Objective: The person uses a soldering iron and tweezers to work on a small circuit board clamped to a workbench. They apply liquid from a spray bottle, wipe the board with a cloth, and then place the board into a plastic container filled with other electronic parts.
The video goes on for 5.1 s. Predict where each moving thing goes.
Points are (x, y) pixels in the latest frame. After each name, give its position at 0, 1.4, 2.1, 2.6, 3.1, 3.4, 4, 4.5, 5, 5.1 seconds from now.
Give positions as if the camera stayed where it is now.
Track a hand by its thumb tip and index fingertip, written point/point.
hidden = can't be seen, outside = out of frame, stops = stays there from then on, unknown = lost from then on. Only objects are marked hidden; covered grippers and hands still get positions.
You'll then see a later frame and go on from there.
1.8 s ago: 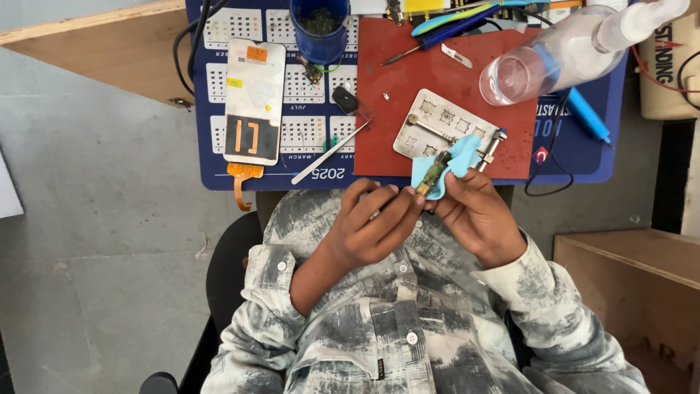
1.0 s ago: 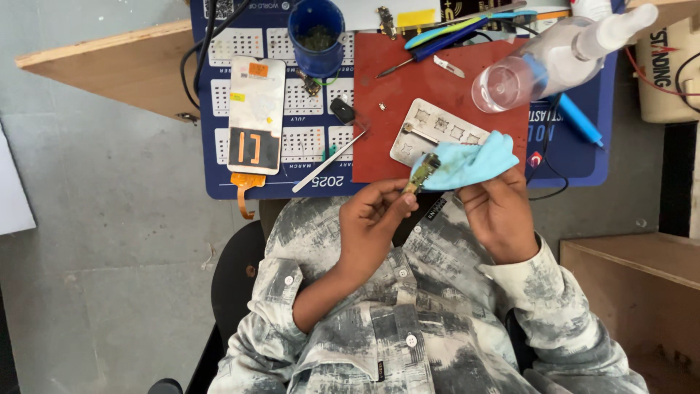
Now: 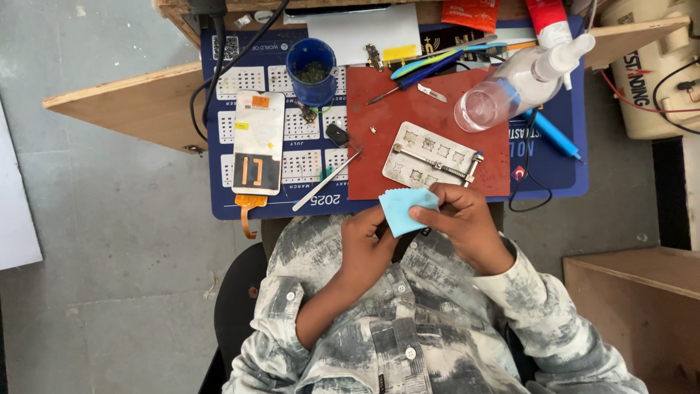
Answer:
light blue cloth: (407, 209) (425, 197) (416, 211) (409, 215) (435, 177) (412, 201) (411, 195) (432, 185) (444, 192) (436, 194)
narrow green circuit board: hidden (406, 187) hidden hidden (394, 188) (412, 190) (412, 199) (412, 206) outside outside
left hand: (400, 220)/(403, 210) (396, 207)/(398, 207) (392, 213)/(389, 196) (391, 218)/(390, 216) (369, 200)/(373, 188) (388, 209)/(390, 200) (396, 216)/(394, 214) (398, 219)/(395, 216) outside outside
right hand: (415, 214)/(425, 215) (428, 211)/(420, 201) (429, 216)/(423, 210) (425, 222)/(419, 212) (448, 186)/(440, 171) (414, 208)/(407, 198) (419, 199)/(411, 198) (443, 183)/(431, 182) (445, 194)/(437, 194) (440, 194)/(433, 197)

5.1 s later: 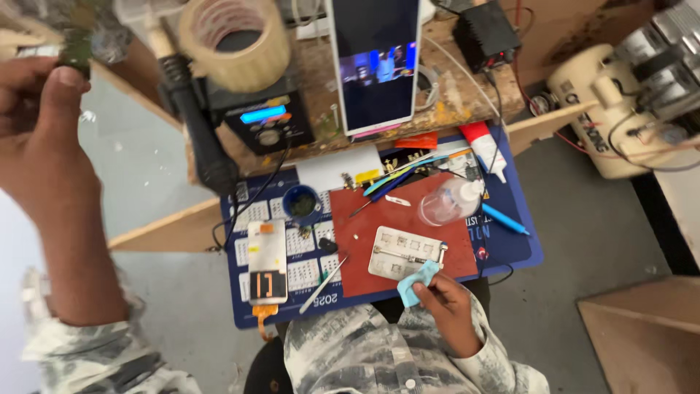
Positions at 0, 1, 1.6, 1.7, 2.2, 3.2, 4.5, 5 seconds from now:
light blue cloth: (417, 282) (416, 261) (410, 263) (410, 266) (415, 281) hidden hidden hidden
clear plastic container of electronic parts: hidden outside (131, 27) (115, 40) (34, 193) (413, 268) (445, 273) (439, 275)
left hand: (78, 88)/(80, 85) outside (62, 46)/(58, 48) (39, 57)/(37, 58) outside (294, 283)/(287, 273) (353, 273)/(361, 280) (347, 276)/(334, 274)
right hand: (419, 282)/(415, 284) (415, 262)/(414, 269) (411, 269)/(410, 276) (410, 270)/(408, 274) (412, 275)/(406, 270) (520, 302)/(500, 261) (537, 303)/(515, 272) (529, 303)/(506, 268)

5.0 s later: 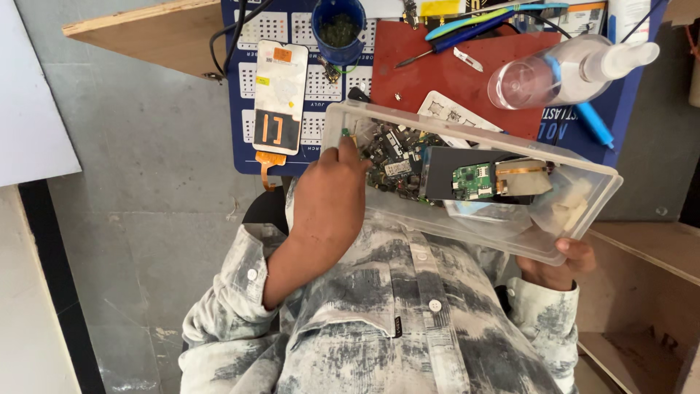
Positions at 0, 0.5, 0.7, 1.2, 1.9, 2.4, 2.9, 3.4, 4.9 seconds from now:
clear plastic container of electronic parts: (468, 182) (476, 177) (475, 176) (474, 174) (473, 177) (473, 175) (475, 181) (478, 178) (426, 177)
left hand: (366, 163)/(350, 157) (344, 181)/(357, 155) (344, 181)/(358, 158) (365, 165)/(382, 145) (378, 161)/(384, 161) (375, 160)/(381, 159) (384, 188)/(389, 177) (395, 197)/(393, 191) (346, 172)/(364, 151)
right hand: (565, 240)/(552, 194) (567, 238)/(556, 193) (566, 236)/(555, 190) (568, 233)/(555, 186) (570, 234)/(558, 191) (574, 232)/(561, 186) (572, 233)/(561, 188) (577, 239)/(564, 194) (540, 229)/(527, 186)

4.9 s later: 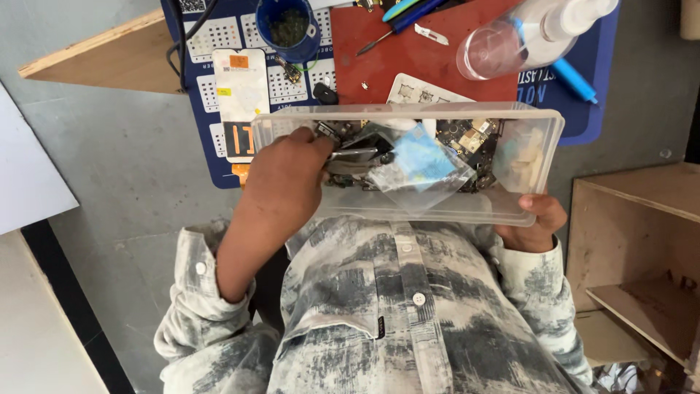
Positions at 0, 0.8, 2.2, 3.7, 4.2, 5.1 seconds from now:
clear plastic container of electronic parts: (407, 162) (397, 164) (380, 164) (385, 161) (385, 161) (386, 175)
small green and white circuit board: hidden hidden hidden hidden (445, 201) (397, 68)
left hand: (316, 172)/(330, 147) (394, 199)/(401, 196) (401, 175)/(402, 166) (417, 173)/(401, 181) (427, 198)/(391, 204) (294, 156)/(235, 107)
right hand: (530, 199)/(512, 155) (522, 196)/(503, 154) (505, 196)/(491, 159) (511, 188)/(494, 153) (513, 188)/(491, 149) (527, 197)/(501, 153)

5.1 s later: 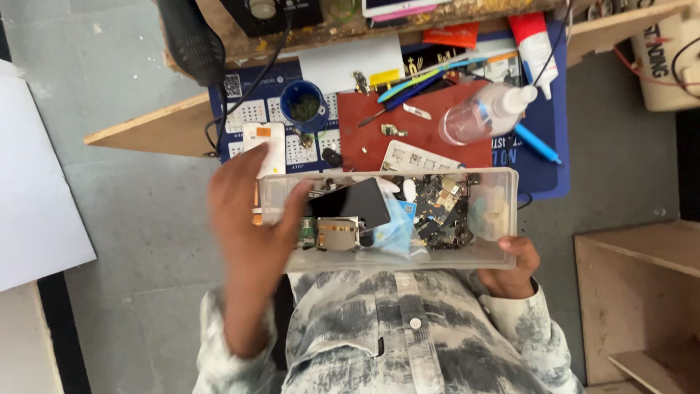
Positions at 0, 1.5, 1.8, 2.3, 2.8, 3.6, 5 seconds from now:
light blue cloth: hidden (408, 139) (418, 171) (417, 182) (387, 225) hidden (366, 220)
clear plastic container of electronic parts: (385, 220) (283, 254) (285, 255) (284, 253) (284, 248) (295, 236) (313, 234)
small green and white circuit board: (394, 130) (371, 125) (375, 131) (342, 179) hidden hidden hidden
left hand: (312, 193)/(272, 153) (194, 291)/(199, 257) (197, 288)/(203, 252) (198, 286)/(201, 247) (197, 286)/(203, 251) (210, 276)/(213, 239) (233, 274)/(235, 242)
right hand: (509, 241)/(485, 203) (401, 137)/(403, 130) (406, 151)/(406, 152) (395, 186)/(396, 180) (366, 226)/(359, 217) (346, 239)/(332, 227) (370, 223)/(365, 215)

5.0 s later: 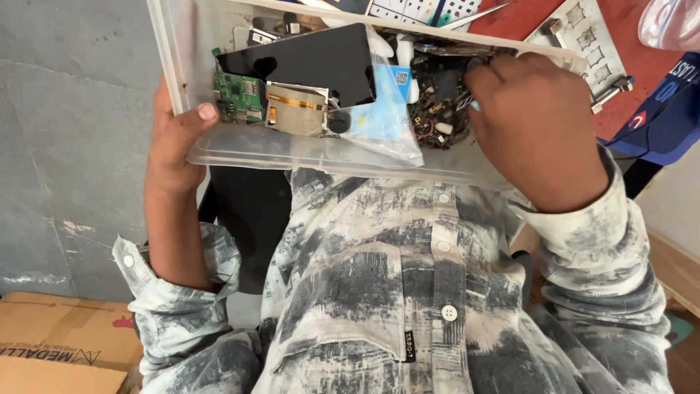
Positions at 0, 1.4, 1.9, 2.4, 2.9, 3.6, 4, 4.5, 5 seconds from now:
light blue cloth: (475, 105) (471, 143) (585, 120) (562, 151) (559, 171) (638, 180) (571, 140) (535, 166) (549, 157)
clear plastic container of electronic parts: (361, 93) (371, 88) (362, 86) (366, 85) (359, 87) (360, 89) (353, 80) (361, 83) (357, 89)
dark circuit board with red ring: hidden (441, 144) (516, 124) (497, 149) (489, 124) (570, 142) (555, 127) (550, 126) (514, 128)
left hand: (208, 112)/(212, 52) (213, 105)/(215, 34) (206, 103)/(209, 27) (210, 101)/(214, 32) (208, 96)/(214, 25) (210, 89)/(218, 18) (205, 83)/(214, 12) (207, 86)/(218, 22) (212, 94)/(221, 18)
right hand: (476, 111)/(481, 95) (464, 140)/(458, 130) (533, 134)/(526, 125) (503, 161)/(505, 142) (498, 149)/(502, 136) (572, 153)/(619, 161) (551, 146)/(580, 90) (541, 146)/(556, 125) (509, 133)/(519, 121)

